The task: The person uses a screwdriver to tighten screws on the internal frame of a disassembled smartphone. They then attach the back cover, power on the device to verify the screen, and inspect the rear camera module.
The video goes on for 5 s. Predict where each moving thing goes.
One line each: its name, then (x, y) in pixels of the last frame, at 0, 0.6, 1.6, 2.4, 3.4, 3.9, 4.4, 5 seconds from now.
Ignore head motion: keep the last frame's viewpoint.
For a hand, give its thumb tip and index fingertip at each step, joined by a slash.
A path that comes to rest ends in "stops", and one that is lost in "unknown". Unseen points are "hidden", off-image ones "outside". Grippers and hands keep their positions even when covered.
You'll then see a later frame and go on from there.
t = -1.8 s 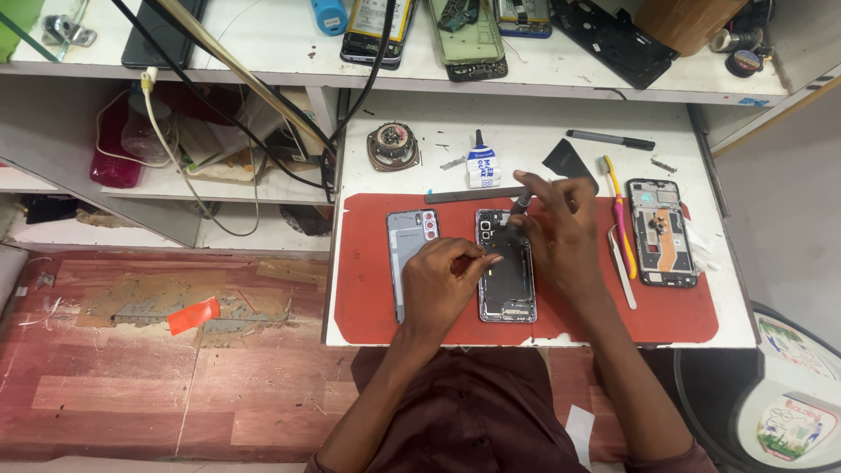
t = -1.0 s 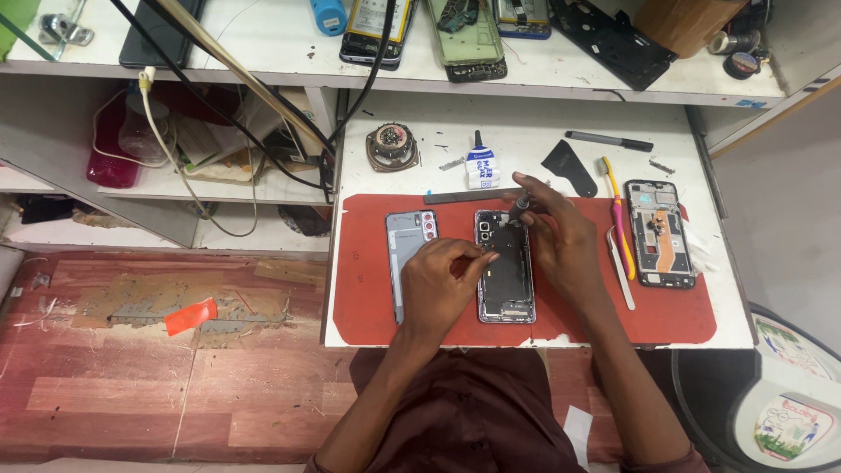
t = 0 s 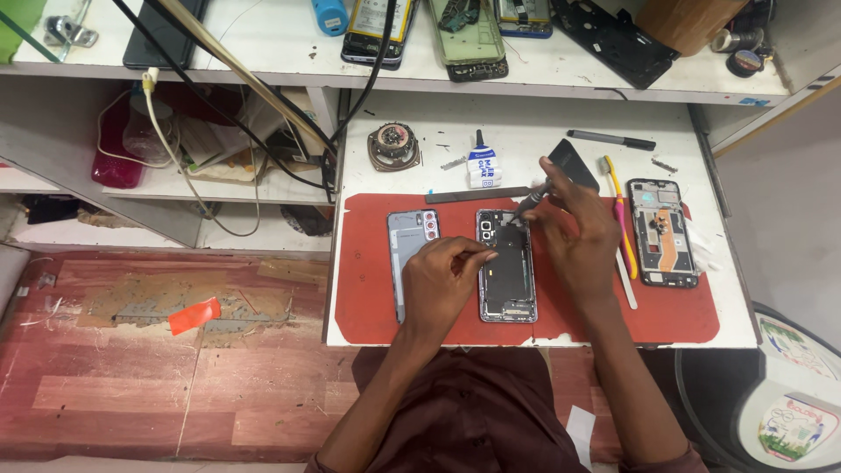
silver precision screwdriver: (528, 202) (555, 208) (519, 231) (535, 192) (514, 194) stops
right hand: (533, 213)/(549, 162) (547, 214)/(595, 167) (514, 243)/(549, 192) (535, 202)/(567, 150) (509, 209)/(513, 164) (523, 203)/(525, 158) (509, 208)/(518, 164) (505, 210)/(514, 163)

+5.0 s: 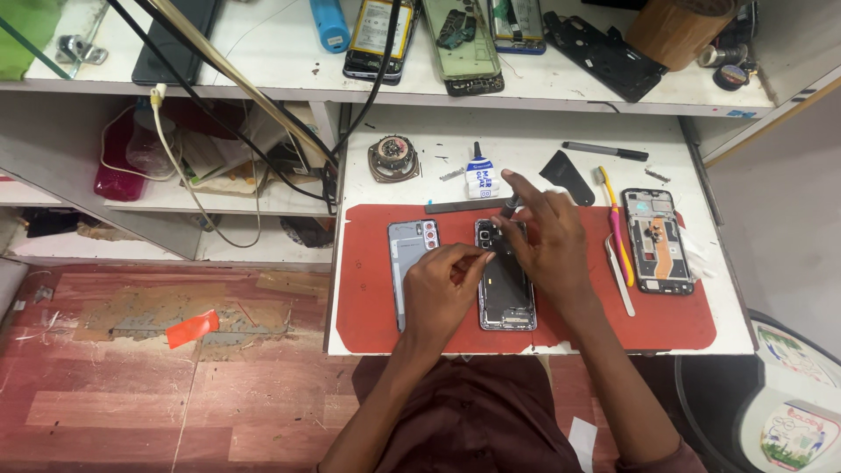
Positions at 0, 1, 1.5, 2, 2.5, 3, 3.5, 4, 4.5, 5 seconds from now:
lavender phone back cover with gray inside: (409, 260) (409, 260) (388, 248) (376, 284) stops
dark smartphone with charging cable: (173, 43) (173, 43) (173, 43) (173, 43) (182, 23) (181, 20) (166, 23) (129, 26) (130, 29) (149, 31)
left hand: (490, 258)/(481, 255) (288, 169)/(286, 170) (387, 242)/(367, 217) (284, 207)/(269, 229) (204, 35)/(159, 25) (196, 47)/outside (180, 44)/(128, 12) (157, 55)/(114, 22) (148, 47)/(112, 27) (166, 46)/(127, 31)
right hand: (500, 218)/(509, 173) (499, 222)/(504, 180) (506, 222)/(520, 177) (511, 221)/(529, 176) (509, 222)/(529, 175) (511, 223)/(531, 175) (510, 222)/(530, 177) (511, 223)/(532, 175) (511, 222)/(532, 175) (517, 219)/(551, 169)

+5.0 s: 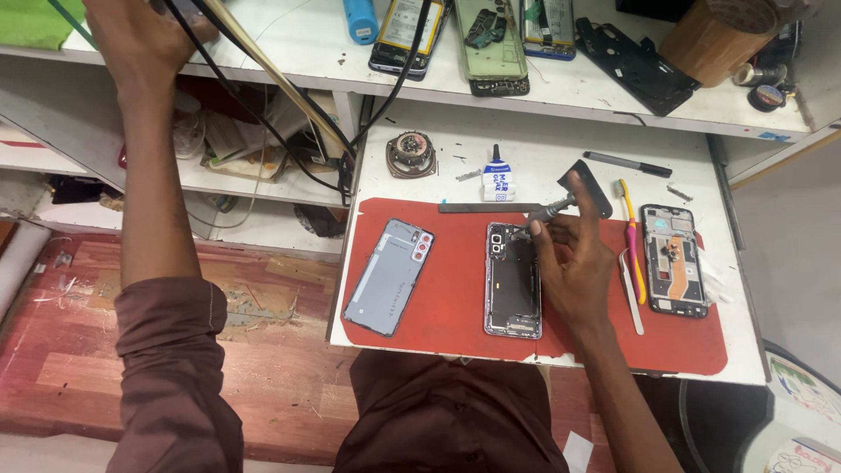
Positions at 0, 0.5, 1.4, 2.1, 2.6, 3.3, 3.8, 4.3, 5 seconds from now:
silver precision screwdriver: (547, 213) (590, 238) (587, 265) (583, 264) (584, 262) (587, 270) stops
lavender phone back cover with gray inside: (389, 277) (389, 277) (389, 277) (389, 277) (401, 261) (476, 296) (474, 289) (462, 300) (475, 319)
dark smartphone with charging cable: (188, 12) (189, 13) (206, 11) (192, 66) stops
left hand: (202, 28)/(166, 11) (210, 23)/outside (190, 38)/(155, 21) (126, 13)/outside (430, 282)/(397, 238) (456, 264)/(459, 233) (449, 258)/(440, 218) (435, 266)/(437, 256) (430, 264)/(443, 266)
right hand: (536, 223)/(576, 175) (583, 239)/(635, 199) (581, 274)/(597, 241) (581, 271)/(600, 247) (591, 273)/(608, 258) (514, 305)/(501, 285) (525, 294)/(503, 276) (501, 306)/(491, 293) (512, 335)/(513, 321)

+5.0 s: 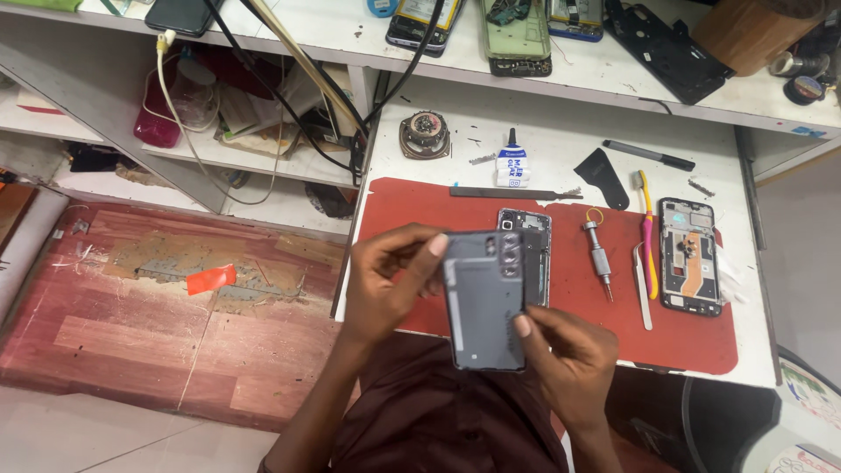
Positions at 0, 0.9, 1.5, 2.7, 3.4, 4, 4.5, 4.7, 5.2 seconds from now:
lavender phone back cover with gray inside: (485, 300) (518, 299) (525, 285) (445, 260) (453, 249) stops
Samsung smartphone with open back: (532, 256) (532, 256) hidden (526, 259) (527, 265) (580, 290) (540, 290) (536, 295) (541, 300)
left hand: (442, 241)/(455, 244) (441, 268)/(440, 251) (483, 270)/(487, 256) (423, 236)/(410, 213) (485, 247)/(468, 205) (485, 256)/(498, 231) (462, 258)/(475, 236) (471, 267)/(484, 241) (478, 276)/(488, 237)
right hand: (521, 320)/(523, 306) (537, 294)/(505, 284) (513, 313)/(472, 321) (493, 273)/(559, 220) (500, 290)/(565, 223) (617, 290)/(568, 233) (578, 280)/(527, 243) (574, 281)/(520, 251) (576, 282)/(514, 252)

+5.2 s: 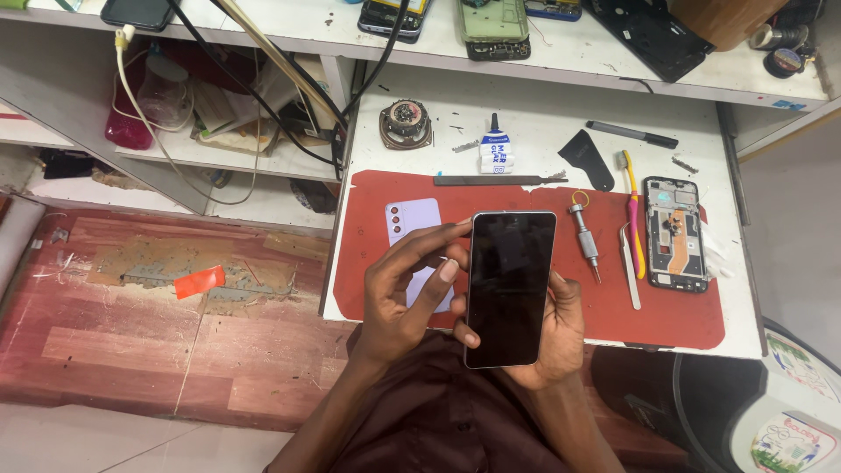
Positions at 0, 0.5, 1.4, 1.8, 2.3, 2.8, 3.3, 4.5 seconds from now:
Samsung smartphone with open back: (509, 289) (507, 289) (492, 308) (511, 262) stops
left hand: (455, 266)/(464, 226) (454, 266)/(463, 227) (444, 213)/(452, 202) (455, 234)/(458, 215) (467, 254)/(471, 222) (474, 260)/(473, 225) stops
right hand: (556, 266)/(492, 239) (556, 267)/(494, 242) (540, 285)/(468, 267) (550, 246)/(504, 227) (544, 242)/(495, 229) (546, 244)/(498, 229) (548, 244)/(501, 231) (546, 245)/(501, 235)

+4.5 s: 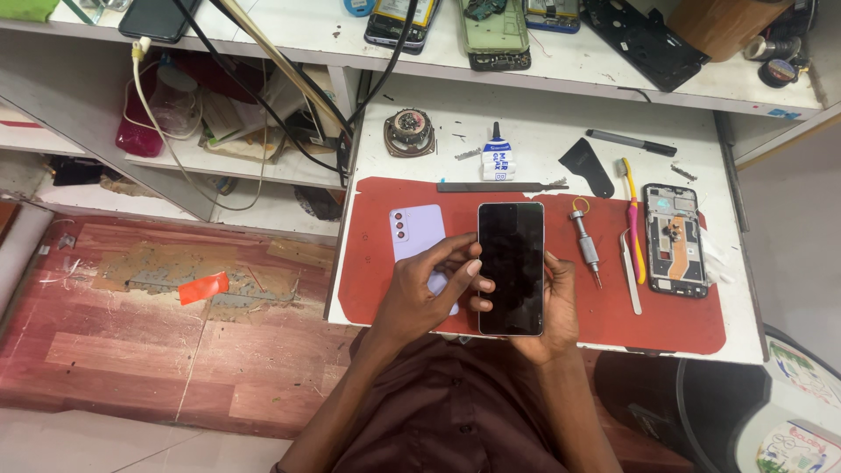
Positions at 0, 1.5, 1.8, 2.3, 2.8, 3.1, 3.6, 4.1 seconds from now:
Samsung smartphone with open back: (510, 268) (507, 276) (509, 271) (503, 263) (553, 238) (562, 234) (556, 245) (551, 246)
left hand: (474, 266)/(475, 236) (473, 265)/(474, 241) (451, 256)/(466, 234) (483, 265)/(470, 216) (476, 273)/(471, 266) (513, 306)/(494, 300) (485, 302)/(474, 273) (496, 330)/(498, 230)
right hand: (549, 250)/(505, 240) (547, 251)/(487, 241) (549, 244)/(492, 233) (551, 246)/(498, 230) (617, 223)/(558, 181) (634, 219)/(573, 173) (634, 232)/(558, 184) (628, 235)/(546, 190)

